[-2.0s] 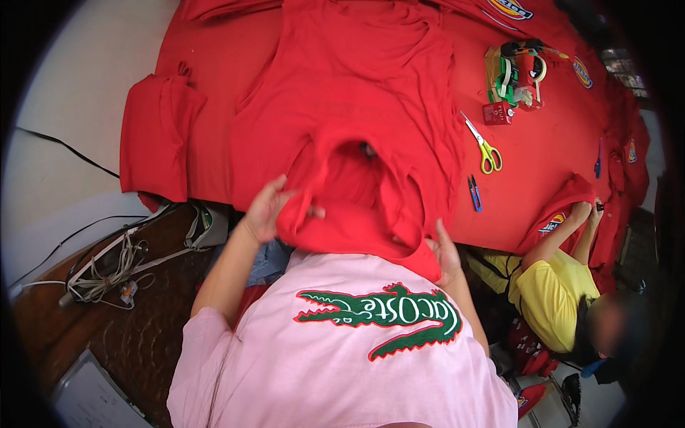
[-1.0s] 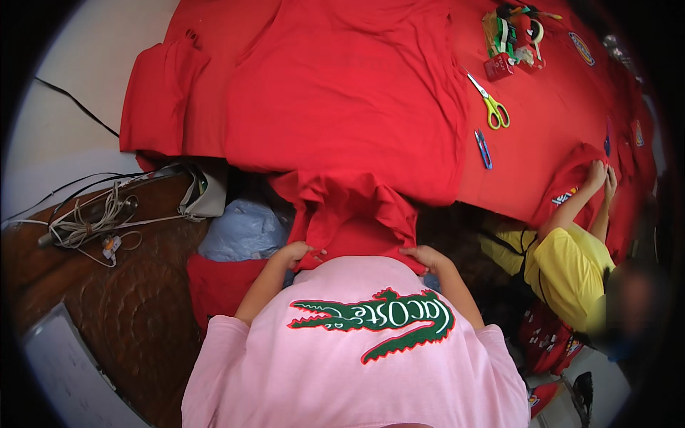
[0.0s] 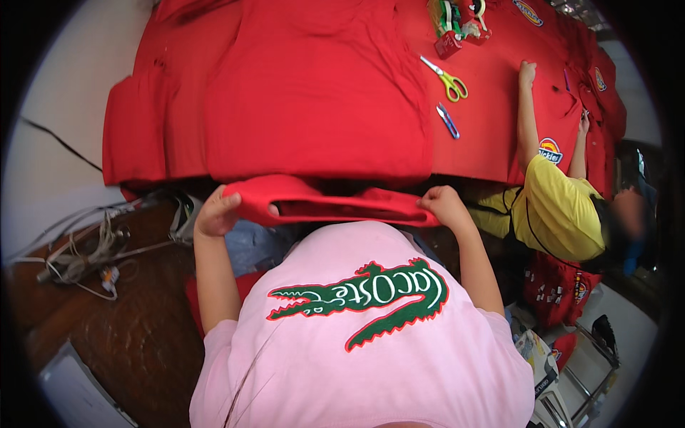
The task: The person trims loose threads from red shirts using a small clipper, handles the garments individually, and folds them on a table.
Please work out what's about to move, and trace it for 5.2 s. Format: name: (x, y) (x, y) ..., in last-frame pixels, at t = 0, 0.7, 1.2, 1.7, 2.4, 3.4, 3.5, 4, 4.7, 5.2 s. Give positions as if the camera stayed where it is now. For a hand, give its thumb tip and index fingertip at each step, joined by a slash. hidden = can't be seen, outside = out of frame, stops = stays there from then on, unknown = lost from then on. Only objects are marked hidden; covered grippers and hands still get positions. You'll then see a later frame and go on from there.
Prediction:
red Dickies tank top: (334, 205) (328, 80) (323, 97) (326, 81) (329, 101) (318, 99) (319, 99) (320, 96) (328, 110) (324, 99)
small blue thread clipper: (447, 121) hidden hidden hidden (450, 124) (388, 62) (388, 63) (398, 59) (415, 57) (381, 45)
left hand: (230, 194)/(257, 198) (205, 35)/(235, 30) (288, 34)/(274, 46) (380, 44)/(379, 49) (378, 57)/(369, 57) (367, 61)/(366, 52) (368, 60)/(366, 51) (370, 59)/(367, 51) (335, 62)/(334, 51) (302, 50)/(305, 43)
right hand: (420, 201)/(424, 202) (452, 53)/(446, 41) (416, 55)/(405, 52) (414, 48)/(404, 47) (451, 128)/(456, 126) (381, 66)/(382, 71) (381, 66)/(382, 72) (395, 61)/(388, 67) (406, 61)/(411, 58) (374, 52)/(376, 47)

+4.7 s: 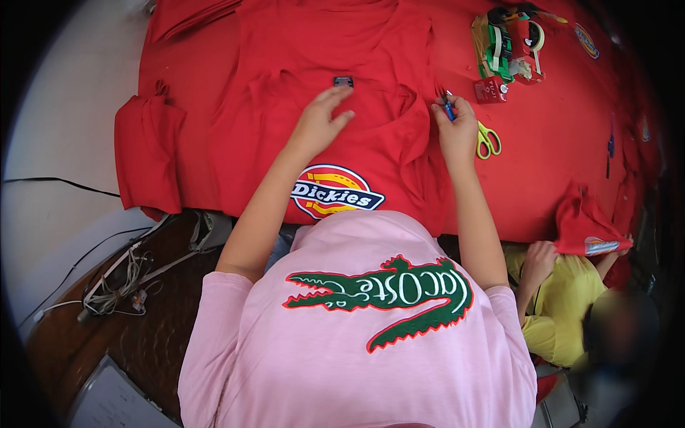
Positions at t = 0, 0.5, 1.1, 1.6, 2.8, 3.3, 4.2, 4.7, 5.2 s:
red Dickies tank top: (340, 160) (335, 155) (330, 154) (327, 154) (331, 165) (345, 181) (341, 198) (341, 204) (343, 196)
small blue thread clipper: (447, 106) (407, 97) (369, 85) (343, 101) hidden (492, 191) (412, 180) (368, 202) (334, 213)
left hand: (351, 108)/(350, 92) (314, 88)/(316, 79) (325, 96)/(328, 91) (318, 89)/(316, 85) (244, 179)/(239, 170) (271, 194)/(262, 190) (300, 219)/(300, 209) (312, 209)/(306, 207) (313, 209)/(308, 210)
right hand: (436, 108)/(443, 102) (396, 103)/(400, 92) (361, 93)/(364, 82) (340, 105)/(348, 102) (430, 170)/(430, 164) (475, 182)/(483, 179) (400, 186)/(392, 179) (357, 211)/(369, 193) (326, 220)/(331, 216)

